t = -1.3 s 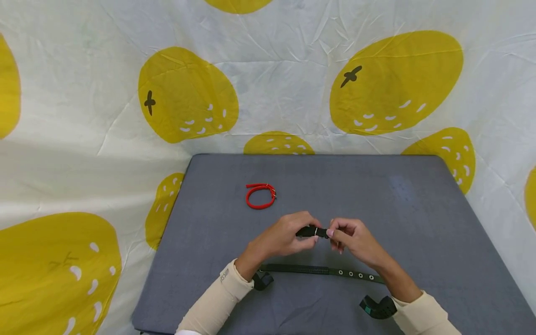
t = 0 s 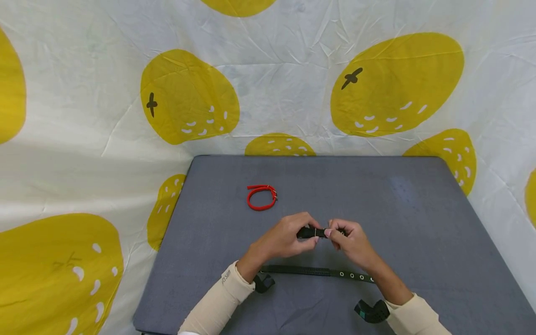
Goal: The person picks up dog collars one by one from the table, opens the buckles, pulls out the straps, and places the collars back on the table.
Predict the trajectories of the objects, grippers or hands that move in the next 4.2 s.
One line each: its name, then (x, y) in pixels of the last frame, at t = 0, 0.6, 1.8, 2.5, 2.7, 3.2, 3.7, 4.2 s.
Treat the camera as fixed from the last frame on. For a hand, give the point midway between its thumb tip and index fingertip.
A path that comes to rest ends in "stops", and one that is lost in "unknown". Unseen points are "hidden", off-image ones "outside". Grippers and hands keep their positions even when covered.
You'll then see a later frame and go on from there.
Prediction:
black dog collar: (317, 233) (318, 229) (323, 227) (323, 221) (322, 225) (320, 228) (323, 228) (320, 236)
left hand: (324, 237) (321, 234) (322, 229) (324, 226) (323, 229) (319, 230) (323, 234) (321, 243)
right hand: (337, 238) (337, 233) (333, 225) (333, 224) (331, 225) (331, 225) (338, 219) (328, 232)

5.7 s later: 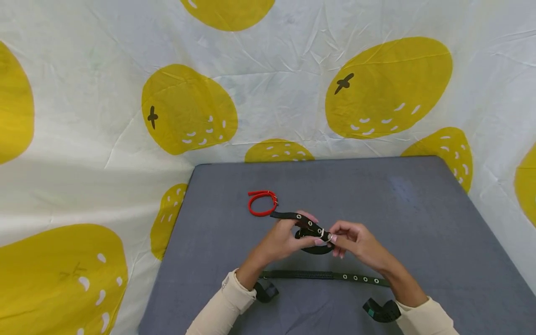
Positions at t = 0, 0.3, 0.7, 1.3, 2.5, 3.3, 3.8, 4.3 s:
left hand: (326, 235) (331, 241) (334, 244) (333, 241) stops

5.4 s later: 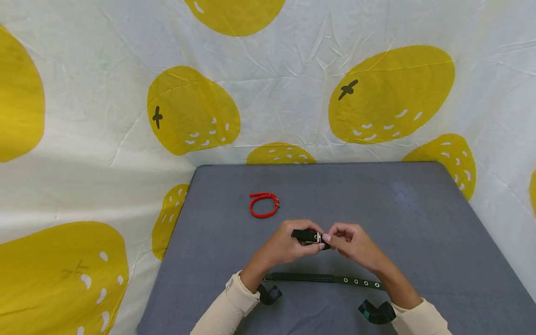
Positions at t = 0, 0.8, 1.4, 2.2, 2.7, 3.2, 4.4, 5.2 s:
black dog collar: (313, 237) (317, 238) (314, 237) (315, 237) (316, 237) (317, 236) (317, 243) (324, 235)
left hand: (328, 245) (325, 242) (324, 241) (321, 239) (322, 239) (322, 238) (316, 232) (309, 233)
right hand: (334, 243) (341, 241) (333, 242) (336, 241) (334, 243) (333, 242) (344, 237) (365, 223)

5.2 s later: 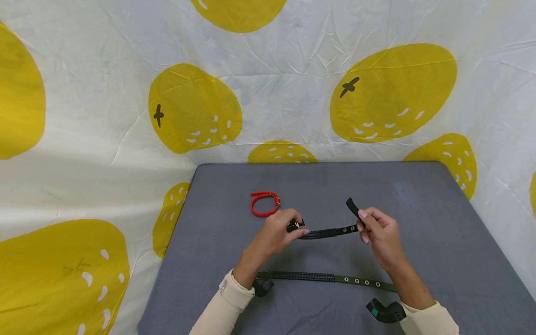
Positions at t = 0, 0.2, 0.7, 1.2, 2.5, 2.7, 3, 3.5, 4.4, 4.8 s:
black dog collar: (325, 233) (328, 230) (337, 227) (333, 231) (337, 244) (335, 244) (330, 246) (329, 244) (309, 235) (309, 235)
left hand: (309, 230) (306, 227) (291, 214) (270, 206) (269, 239) (268, 240) (262, 241) (259, 241) (264, 203) (273, 191)
right hand: (366, 220) (371, 218) (378, 216) (382, 210) (404, 240) (404, 247) (401, 255) (399, 257) (344, 206) (291, 194)

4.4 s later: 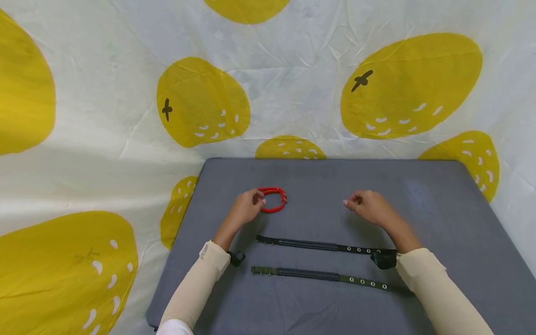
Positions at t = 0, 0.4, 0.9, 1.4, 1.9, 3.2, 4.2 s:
red dog collar: (272, 199) (272, 198) (271, 203) (274, 203) (290, 203) (308, 224) (313, 226)
left hand: (270, 200) (280, 188) (274, 196) (277, 194) (293, 194) (318, 226) (320, 227)
right hand: (352, 205) (297, 191) (287, 198) (290, 194) (308, 194) (326, 230) (333, 232)

